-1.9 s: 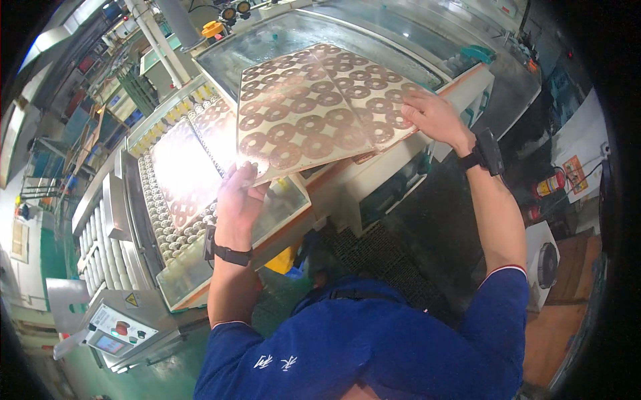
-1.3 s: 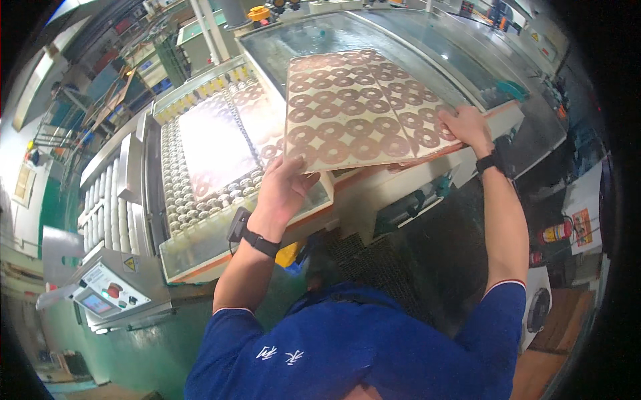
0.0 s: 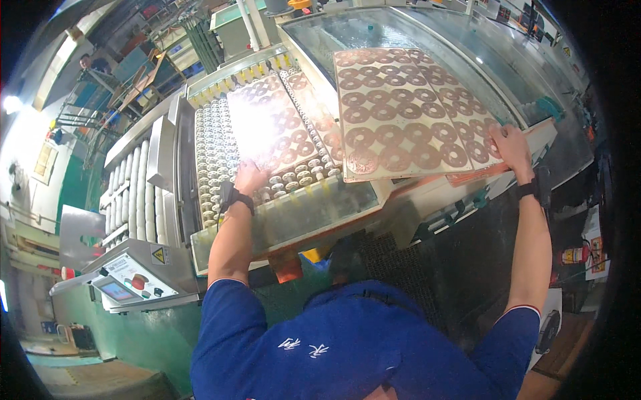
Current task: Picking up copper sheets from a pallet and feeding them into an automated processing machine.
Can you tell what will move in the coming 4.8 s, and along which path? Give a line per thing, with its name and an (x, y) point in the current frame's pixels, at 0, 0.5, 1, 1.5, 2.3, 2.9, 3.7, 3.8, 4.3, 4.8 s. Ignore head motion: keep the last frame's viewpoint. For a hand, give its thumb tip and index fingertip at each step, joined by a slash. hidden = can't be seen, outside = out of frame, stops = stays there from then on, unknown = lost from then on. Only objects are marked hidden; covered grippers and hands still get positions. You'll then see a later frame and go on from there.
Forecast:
ring-patterned copper sheet: (270, 125) (290, 121) stops
ring-patterned copper sheet: (391, 112) (391, 112) (394, 114) (384, 115) (226, 152) (239, 150) (267, 147) stops
ring-patterned copper sheet: (461, 110) (461, 110) (461, 110) (461, 110) (461, 110) (461, 110) (399, 112) (404, 113) (375, 121) (393, 120)
left hand: (265, 169)/(252, 167) (305, 148)/(304, 148) (351, 151)/(354, 139) (333, 153)/(334, 143) (204, 195)/(206, 185) (238, 191)/(226, 184) (350, 142)/(359, 139) (358, 145)/(366, 135) (319, 162)/(324, 145) (347, 165)/(350, 153)
right hand: (492, 127)/(504, 134) (492, 128)/(502, 137) (491, 126)/(501, 137) (492, 125)/(502, 135) (491, 123)/(499, 135) (493, 126)/(500, 136) (444, 148)/(452, 140) (462, 135)/(470, 129) (489, 129)/(500, 135) (501, 136)/(510, 137)

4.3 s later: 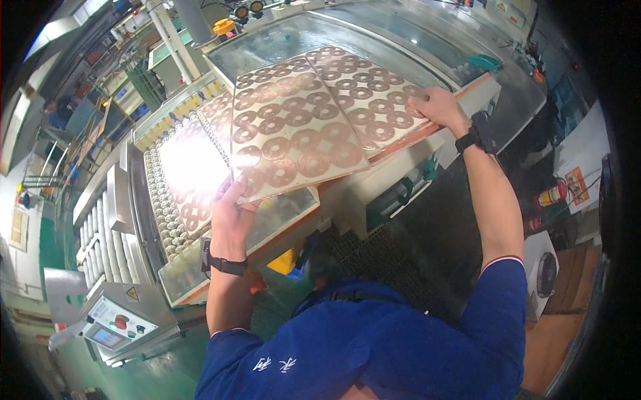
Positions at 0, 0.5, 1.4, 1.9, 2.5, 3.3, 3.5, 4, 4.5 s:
ring-patterned copper sheet: (192, 172) (192, 172) (192, 172) (211, 163) (230, 135) stops
ring-patterned copper sheet: (290, 127) (308, 121) (311, 115) (311, 115) (311, 115) (303, 114) (294, 117) (173, 166) (183, 178)
left hand: (242, 178)/(245, 162) (268, 175)/(269, 163) (245, 167)/(245, 162) (226, 203)/(203, 199) (241, 172)/(238, 168) (265, 171)/(267, 159) (249, 168)/(253, 156) (160, 219)/(158, 211) (179, 220)/(170, 220)
right hand: (411, 102)/(427, 104) (424, 104)/(437, 102) (417, 102)/(436, 103) (417, 102)/(435, 104) (415, 103)/(435, 104) (414, 101)/(432, 104) (415, 101)/(434, 104) stops

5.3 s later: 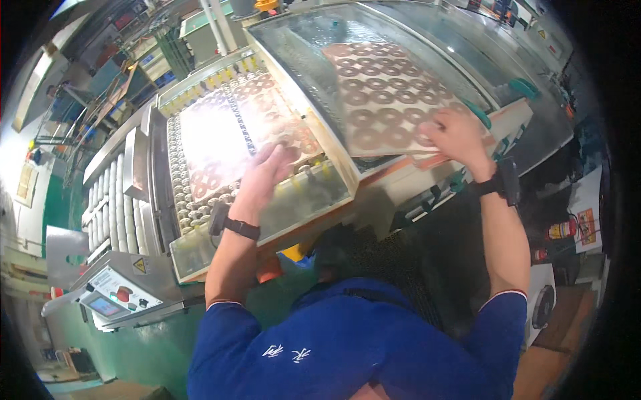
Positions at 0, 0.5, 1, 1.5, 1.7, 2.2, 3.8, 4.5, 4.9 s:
ring-patterned copper sheet: (213, 142) (213, 142) (213, 142) (213, 142) (213, 142) (213, 142) (250, 123) (258, 117) (260, 116)
ring-patterned copper sheet: (389, 98) (355, 105) (361, 107) (360, 104) stops
left hand: (278, 147)/(285, 144) (300, 148)/(306, 131) (317, 161)/(319, 148) (324, 155)/(326, 144) (325, 151)/(328, 141) (324, 151)/(329, 138) (254, 165)/(240, 161) (272, 157)/(253, 149) (277, 153)/(266, 151)
right hand: (430, 127)/(440, 131) (460, 127)/(465, 118) (467, 112)/(479, 118) (463, 111)/(475, 123) (460, 110)/(474, 122) (458, 110)/(471, 119) stops

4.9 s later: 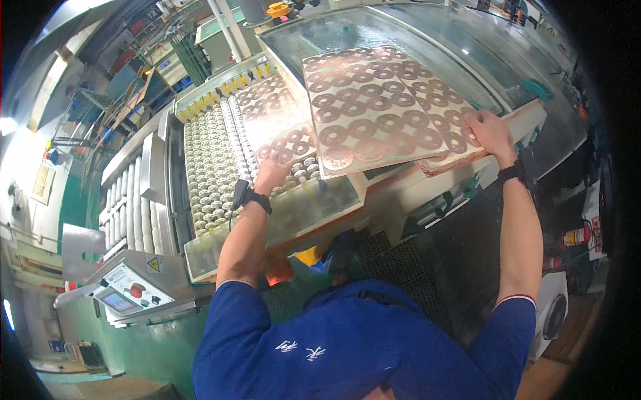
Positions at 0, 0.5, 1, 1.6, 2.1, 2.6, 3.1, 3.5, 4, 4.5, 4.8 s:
ring-patterned copper sheet: (369, 110) (343, 113) (230, 153) (237, 152) (242, 150) (217, 182) stops
ring-patterned copper sheet: (441, 105) (441, 105) (441, 105) (441, 105) (441, 105) (441, 105) (383, 112) (369, 121) (354, 135) (357, 129) (355, 128)
left hand: (293, 158)/(283, 155) (292, 146)/(296, 136) (207, 192)/(210, 187) (236, 193)/(222, 189) (243, 190)/(232, 186) (331, 148)/(342, 153) (375, 145)/(381, 139) (355, 158)/(362, 149) (339, 172)/(346, 165) (348, 178)/(352, 163) (350, 174)/(353, 163)
right hand: (471, 114)/(481, 125) (472, 114)/(481, 124) (473, 116)/(482, 122) (472, 114)/(481, 122) (470, 113)/(479, 122) (449, 128)/(452, 125) (476, 113)/(475, 111) (474, 112)/(479, 111) (474, 110)/(481, 109) (473, 110)/(485, 112) (468, 111)/(480, 113)

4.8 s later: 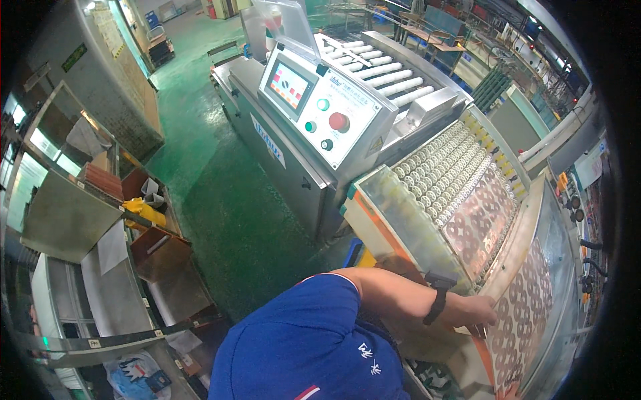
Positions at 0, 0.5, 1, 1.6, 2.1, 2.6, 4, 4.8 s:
ring-patterned copper sheet: (521, 315) (520, 308) (525, 310) (472, 179) (466, 181) (476, 193) (532, 256) (532, 256)
ring-patterned copper sheet: hidden hidden (556, 334) (556, 334) (556, 334) (556, 334) (535, 336) (531, 326)
left hand: (493, 323)/(496, 319) (491, 316)/(497, 311) (496, 310)/(502, 310) (430, 171)/(436, 169) (434, 182)/(432, 176) (440, 205)/(444, 191) (492, 308)/(498, 303) (496, 304)/(503, 301)
right hand: (517, 380)/(513, 388) (514, 385)/(507, 392) (514, 387)/(506, 395) stops

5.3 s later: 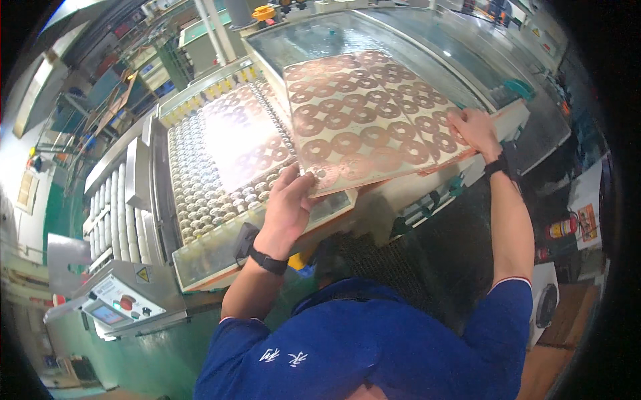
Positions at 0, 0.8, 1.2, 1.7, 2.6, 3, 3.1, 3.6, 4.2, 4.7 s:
ring-patterned copper sheet: (245, 135) (245, 135) (245, 135) (258, 126) (270, 123) stops
ring-patterned copper sheet: (353, 120) (353, 119) (354, 120) (354, 120) (356, 121) (261, 132) (227, 144) (227, 158) (232, 155) (234, 145)
ring-patterned copper sheet: (424, 103) (424, 103) (424, 103) (424, 103) (424, 103) (424, 103) (424, 103) (424, 103) (424, 103) (380, 113)
left hand: (311, 177)/(315, 161) (319, 168)/(324, 158) (275, 149)/(266, 145) (261, 170)/(249, 166) (305, 150)/(313, 141) (217, 174)/(220, 163) (197, 186)/(199, 176) (203, 193)/(206, 187) (235, 195)/(218, 182) (298, 152)/(303, 149)
right hand: (452, 114)/(465, 130) (452, 113)/(462, 123) (452, 113)/(461, 123) (452, 114)/(462, 124) (452, 114)/(463, 125) (454, 113)/(463, 122) (453, 114)/(462, 123) (454, 114)/(465, 124) (453, 113)/(462, 123) (419, 133)/(435, 135)

